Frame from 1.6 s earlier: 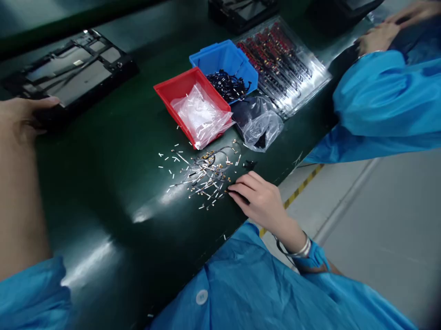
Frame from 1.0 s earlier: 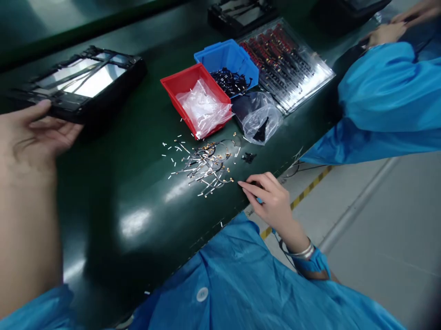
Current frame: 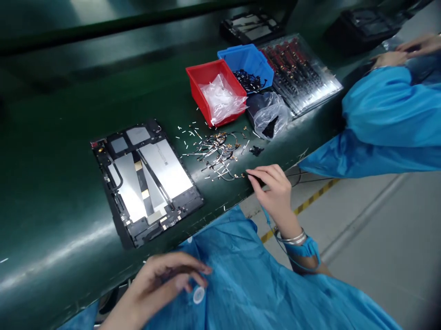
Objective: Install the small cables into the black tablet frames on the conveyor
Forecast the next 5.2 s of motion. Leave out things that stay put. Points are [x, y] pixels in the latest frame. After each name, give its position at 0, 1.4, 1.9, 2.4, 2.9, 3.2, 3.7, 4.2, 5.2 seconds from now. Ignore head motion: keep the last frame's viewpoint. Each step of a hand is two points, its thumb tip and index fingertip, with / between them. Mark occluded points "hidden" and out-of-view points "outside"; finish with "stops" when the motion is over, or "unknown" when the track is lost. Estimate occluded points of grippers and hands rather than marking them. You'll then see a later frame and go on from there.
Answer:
small black cable: [244, 175] [250, 150] [184, 138] [165, 136] [165, 131] [160, 131] [161, 133] [165, 136] [116, 199]
left hand: [190, 264]/[206, 260] [203, 178]/[213, 165] [179, 144]/[188, 153] [169, 138]/[176, 144] [159, 127]/[166, 117] [163, 137]/[168, 110] [164, 138]/[163, 109] [159, 132]/[158, 109] [95, 229]/[93, 211]
right hand: [251, 175]/[244, 173] [264, 161]/[259, 162] [192, 133]/[191, 142] [168, 134]/[163, 137] [200, 92]/[193, 94] [157, 134]/[154, 136] [160, 128]/[158, 131] [180, 113]/[168, 108] [113, 193]/[110, 186]

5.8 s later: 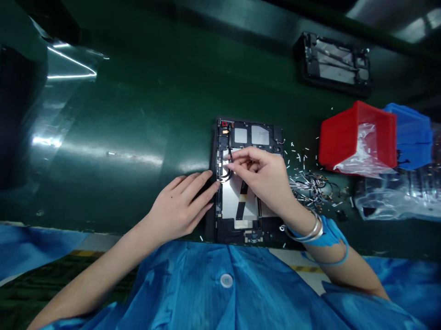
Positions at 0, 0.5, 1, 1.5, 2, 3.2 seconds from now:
small black cable: [226, 175] [228, 173] [230, 170] [231, 163] [231, 162] hidden
left hand: [209, 201]/[219, 184] [213, 203]/[225, 181] [224, 205]/[231, 180] [225, 205]/[233, 181] [229, 201]/[235, 177] unknown
right hand: [229, 163]/[227, 161] [231, 160]/[235, 163] [231, 158]/[233, 161] [232, 153]/[235, 155] [236, 151]/[235, 151] [360, 232]/[352, 228]

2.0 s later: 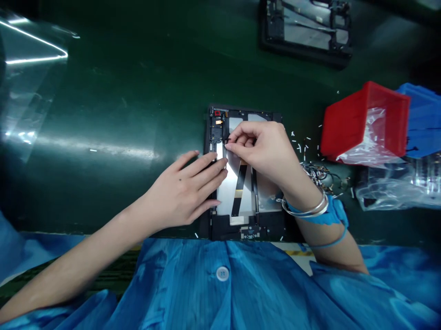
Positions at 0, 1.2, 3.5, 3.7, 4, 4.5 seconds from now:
black tablet frame: [307, 25] [307, 25] hidden hidden hidden [224, 156]
right hand: [229, 143]/[228, 143] [359, 224]/[351, 219] [330, 228]/[322, 226] [329, 228]/[321, 226] [326, 229]/[319, 224] [321, 233]/[316, 226]

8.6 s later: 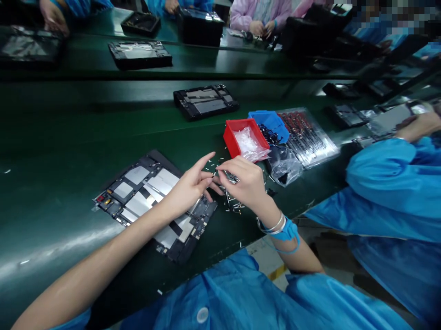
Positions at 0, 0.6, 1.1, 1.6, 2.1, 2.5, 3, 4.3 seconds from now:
black tablet frame: [156, 204] [156, 204] [168, 205] [164, 225] [166, 220] stops
small black cable: [216, 172] [214, 175] [216, 185] [158, 231] [138, 229] [141, 227] [144, 223] [140, 223]
left hand: [215, 179]/[214, 152] [213, 177]/[211, 151] [132, 161]/[132, 149] [115, 209]/[127, 194] [129, 265]/[135, 240] [133, 261]/[137, 239] [140, 260]/[145, 232] [136, 233]/[146, 211]
right hand: [219, 171]/[214, 176] [245, 151]/[239, 143] [222, 174]/[218, 175] [153, 225]/[160, 216] [137, 218]/[138, 216] [143, 212]/[145, 212] [143, 211]/[146, 209] [177, 211]/[181, 207]

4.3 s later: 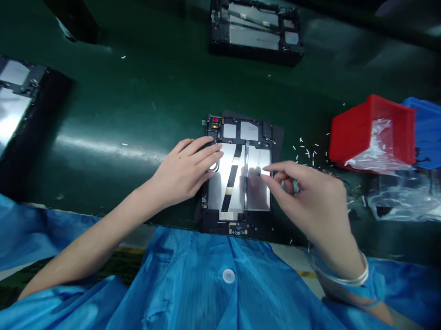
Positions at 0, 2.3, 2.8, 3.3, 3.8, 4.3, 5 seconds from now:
black tablet frame: [255, 29] hidden hidden [216, 149] stops
right hand: [265, 174]/[265, 171] [390, 234]/[375, 222] [398, 236]/[387, 224] [375, 231]/[369, 225] [359, 224]/[353, 225] [347, 224]/[341, 224] [323, 218]/[320, 217]

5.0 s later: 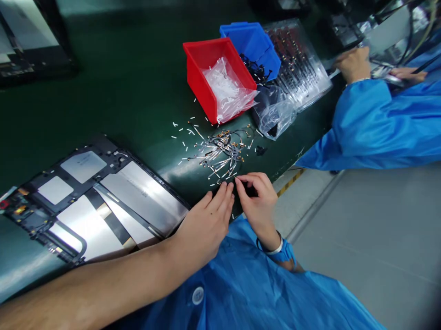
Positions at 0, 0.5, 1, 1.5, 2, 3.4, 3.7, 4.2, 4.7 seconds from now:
small black cable: [234, 181] [234, 182] [237, 181] [236, 180] [235, 181] [239, 169] stops
left hand: [224, 226]/[233, 196] [226, 227]/[234, 194] [225, 228]/[235, 196] [225, 228]/[234, 196] [225, 228]/[235, 196] [237, 213]/[242, 188] [237, 212]/[242, 187] [238, 203]/[240, 177] [234, 208]/[241, 182]
right hand: [238, 179]/[236, 180] [241, 187]/[233, 179] [248, 187]/[237, 178] [244, 190]/[238, 175] [243, 188]/[234, 180] [261, 166]/[257, 166] [253, 168]/[251, 170] [247, 169]/[245, 172] [247, 174]/[242, 174]

